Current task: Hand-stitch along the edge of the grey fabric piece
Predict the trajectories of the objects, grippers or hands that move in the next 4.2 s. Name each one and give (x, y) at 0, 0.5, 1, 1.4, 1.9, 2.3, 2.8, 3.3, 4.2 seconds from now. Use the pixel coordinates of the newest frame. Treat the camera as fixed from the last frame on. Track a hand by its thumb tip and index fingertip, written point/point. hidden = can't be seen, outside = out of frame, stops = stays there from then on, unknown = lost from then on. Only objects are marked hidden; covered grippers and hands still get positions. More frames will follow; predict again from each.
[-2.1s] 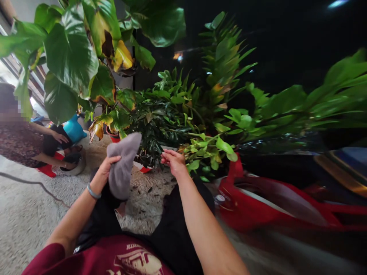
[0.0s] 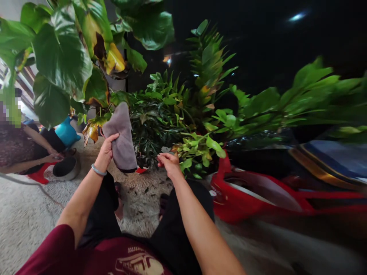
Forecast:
grey cloth: (138, 160) (155, 136) (150, 157) (144, 166) (151, 150) (152, 134) (138, 144) (135, 161) (119, 145)

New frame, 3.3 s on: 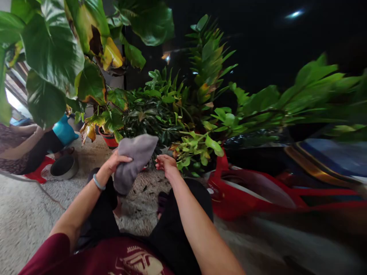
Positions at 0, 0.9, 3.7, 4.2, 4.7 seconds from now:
grey cloth: (133, 160) (117, 144) hidden (148, 171) (140, 173)
left hand: (132, 160)/(131, 153) (118, 143)/(117, 141) unknown

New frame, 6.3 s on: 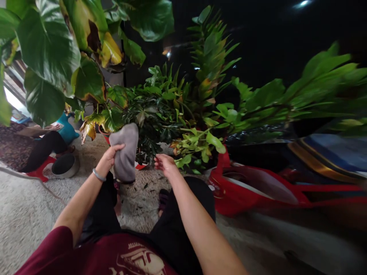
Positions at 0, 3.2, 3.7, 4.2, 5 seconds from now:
grey cloth: (126, 151) (149, 161) (146, 156) (147, 131) (126, 163)
left hand: (125, 147)/(126, 145) (148, 161)/(152, 153) (147, 155)/(149, 147) (143, 136)/(144, 131) (127, 158)/(128, 155)

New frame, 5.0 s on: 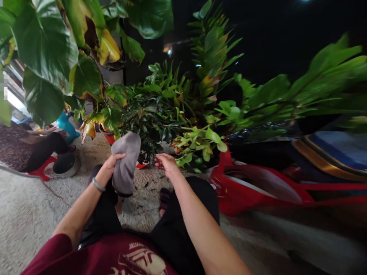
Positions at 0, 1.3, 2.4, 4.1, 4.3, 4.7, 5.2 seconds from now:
grey cloth: (126, 162) (125, 171) (156, 144) hidden hidden (113, 138) (132, 166)
left hand: (127, 157)/(128, 154) (125, 162)/(128, 156) (153, 144)/(153, 138) unknown

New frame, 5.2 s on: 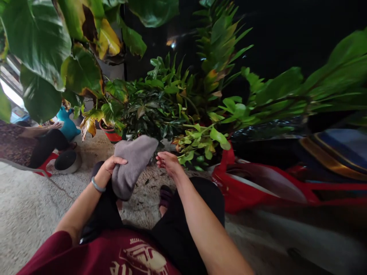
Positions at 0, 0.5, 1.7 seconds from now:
grey cloth: (132, 164) (143, 166) (144, 172)
left hand: (126, 163)/(130, 156) (145, 163)/(148, 155) (117, 137)/(119, 139)
right hand: (155, 154)/(158, 155) (159, 154)/(161, 156) (149, 157)/(150, 158)

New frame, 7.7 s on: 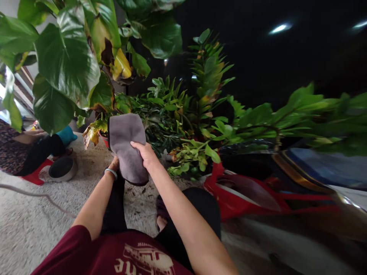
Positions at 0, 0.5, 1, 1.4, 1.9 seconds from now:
grey cloth: (128, 147) (152, 150) (160, 162) (148, 195) hidden
right hand: (131, 144)/(132, 143) (156, 143)/(156, 140) (168, 152)/(170, 150) (156, 173)/(154, 176) unknown

